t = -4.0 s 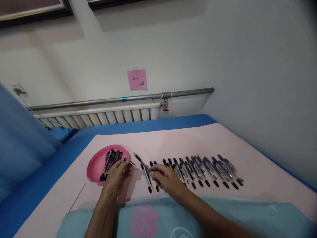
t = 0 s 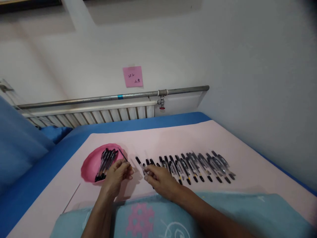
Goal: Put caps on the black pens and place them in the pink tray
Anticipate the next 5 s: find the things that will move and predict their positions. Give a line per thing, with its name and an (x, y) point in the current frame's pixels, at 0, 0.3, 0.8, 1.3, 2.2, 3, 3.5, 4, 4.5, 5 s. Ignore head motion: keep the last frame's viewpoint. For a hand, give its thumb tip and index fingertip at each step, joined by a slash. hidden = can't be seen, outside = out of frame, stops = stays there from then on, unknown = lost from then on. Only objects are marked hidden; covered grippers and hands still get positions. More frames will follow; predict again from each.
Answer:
black pen with clear barrel: (142, 166) (139, 174) (138, 174) (141, 170) (148, 158) (143, 169) (144, 171) (143, 171) (141, 166) (140, 166)
thin black ink refill: (125, 159) (124, 162) (124, 162) (130, 156) (144, 148) hidden hidden hidden hidden hidden
left hand: (130, 162)/(128, 165) (123, 158)/(121, 160) (125, 159)/(122, 161) (133, 162)/(134, 161) (147, 169)/(146, 169) (130, 158)/(128, 159) (133, 161)/(132, 162) (134, 161)/(132, 159) (129, 159)/(128, 158) (128, 158)/(127, 158)
right hand: (147, 176)/(144, 174) (148, 182)/(142, 180) (147, 184)/(142, 181) (147, 179)/(146, 178) (151, 167)/(148, 166) (152, 177)/(148, 177) (153, 176)/(150, 177) (149, 178)/(146, 178) (149, 173)/(148, 174) (148, 172)/(148, 172)

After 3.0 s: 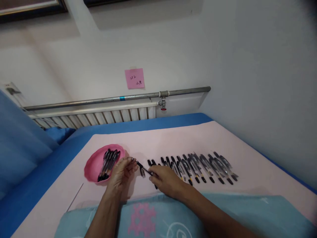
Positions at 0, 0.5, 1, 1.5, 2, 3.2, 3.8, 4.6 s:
black pen with clear barrel: (145, 169) (146, 171) (145, 170) (142, 166) (142, 166) (141, 166) (148, 160) (144, 169)
clear and black pen cap: (142, 172) (142, 172) (142, 172) (142, 172) (142, 172) (142, 172) (143, 173) (126, 156)
left hand: (132, 158)/(130, 159) (135, 162)/(134, 162) (136, 161)/(134, 159) (131, 159)/(130, 158) (130, 159)/(129, 158) (129, 159)/(127, 158) (143, 163)/(140, 168) (126, 156)/(126, 156)
right hand: (153, 177)/(150, 178) (154, 177)/(152, 177) (151, 179)/(148, 178) (150, 173)/(150, 174) (150, 172)/(150, 173) (151, 171)/(151, 174) (153, 167)/(152, 168) (150, 174)/(148, 176)

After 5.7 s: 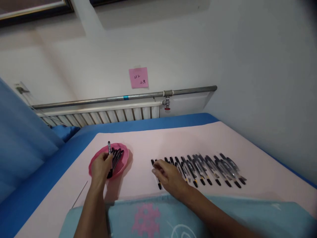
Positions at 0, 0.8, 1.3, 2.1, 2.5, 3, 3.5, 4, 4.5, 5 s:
black pen with clear barrel: (156, 175) (156, 175) (150, 168) (164, 154) (157, 160) (151, 170) (151, 171) (151, 171) (151, 171) (154, 166)
thin black ink refill: hidden hidden (158, 173) (154, 171) (137, 156) (132, 154) (131, 154) (132, 154) (132, 153) (142, 154)
left hand: (112, 154)/(111, 156) (152, 165)/(150, 169) (151, 167)/(150, 172) (156, 173)/(154, 176) (141, 158)/(139, 161) (136, 155)/(133, 157) (135, 155)/(133, 157) (135, 155)/(133, 156) (138, 156)/(134, 155) (144, 159)/(145, 157)
right hand: (154, 169)/(154, 170) (163, 159)/(161, 161) (160, 164)/(159, 165) (164, 162)/(162, 158) (160, 170)/(156, 167) (159, 179)/(155, 179) (159, 179)/(157, 180) (158, 180)/(155, 179) (158, 179)/(155, 177) (159, 174)/(155, 173)

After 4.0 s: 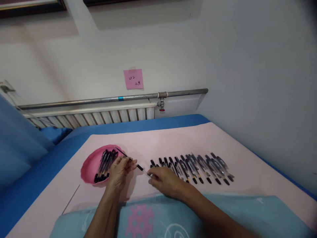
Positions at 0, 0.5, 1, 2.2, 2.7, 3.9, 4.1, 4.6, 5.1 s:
black pen with clear barrel: (145, 172) (145, 171) (148, 167) (150, 166) (146, 172) (144, 172) (144, 172) (145, 173) (159, 164)
thin black ink refill: (126, 155) (126, 154) (136, 155) (142, 156) hidden hidden hidden hidden hidden
left hand: (130, 156)/(127, 158) (132, 157)/(128, 156) (138, 160)/(140, 158) (137, 162)/(136, 159) (135, 159)/(135, 156) (136, 157)/(138, 160) (137, 159)/(140, 158) (137, 158)/(139, 159) (153, 149)/(151, 152)
right hand: (152, 180)/(149, 180) (152, 179)/(149, 178) (153, 174)/(149, 173) (153, 172)/(151, 172) (151, 179)/(148, 180) (148, 180)/(148, 183) (148, 180)/(149, 183) (149, 180)/(148, 182) (162, 169)/(162, 173)

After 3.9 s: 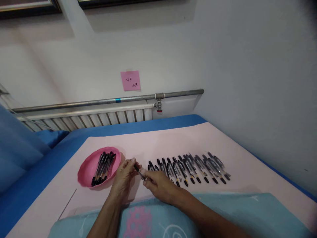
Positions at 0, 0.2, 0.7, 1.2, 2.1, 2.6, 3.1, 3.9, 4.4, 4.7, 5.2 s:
black pen with clear barrel: (142, 174) (142, 174) (143, 174) (156, 165) (152, 169) (161, 157) (154, 166) (153, 161) (99, 158) hidden hidden
clear and black pen cap: hidden hidden hidden (154, 171) (152, 171) (152, 170) (138, 159) (149, 153) (101, 150) hidden hidden
left hand: (134, 159)/(136, 161) (135, 160)/(137, 160) (134, 159)/(137, 161) (151, 151)/(148, 153) (147, 156)/(146, 158) (153, 168)/(149, 169) (140, 159)/(139, 160) (155, 159)/(154, 161) (100, 155)/(100, 156) (105, 159)/(104, 162) (153, 163)/(149, 166)
right hand: (146, 182)/(146, 185) (146, 181)/(147, 185) (147, 181)/(146, 183) (160, 170)/(160, 174) (157, 177)/(156, 182) (163, 162)/(160, 165) (159, 173)/(158, 176) (155, 172)/(156, 172) (154, 172)/(154, 174) (157, 169)/(156, 173) (163, 161)/(161, 163)

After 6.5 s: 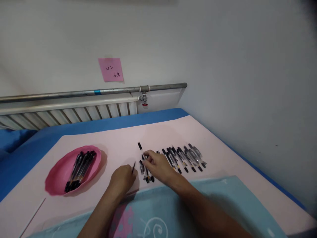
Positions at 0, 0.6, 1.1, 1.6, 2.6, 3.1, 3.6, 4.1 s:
black pen with clear barrel: (143, 153) (134, 166) (134, 168) (135, 166) (144, 151) (143, 153) (137, 163) (136, 164)
thin black ink refill: (133, 169) (112, 150) (114, 149) (114, 146) (139, 141) (137, 142) hidden hidden
left hand: (135, 171)/(133, 177) (116, 151)/(114, 152) (119, 151)/(115, 150) (121, 151)/(119, 150) (141, 174)/(143, 177) (143, 175)/(143, 180) (123, 154)/(121, 152) (125, 153)/(123, 151)
right hand: (145, 161)/(142, 156) (139, 175)/(133, 171) (140, 175)/(134, 172) (141, 174)/(135, 171) (145, 159)/(143, 157) (145, 160)/(141, 157) (141, 170)/(138, 169) (141, 172)/(137, 171)

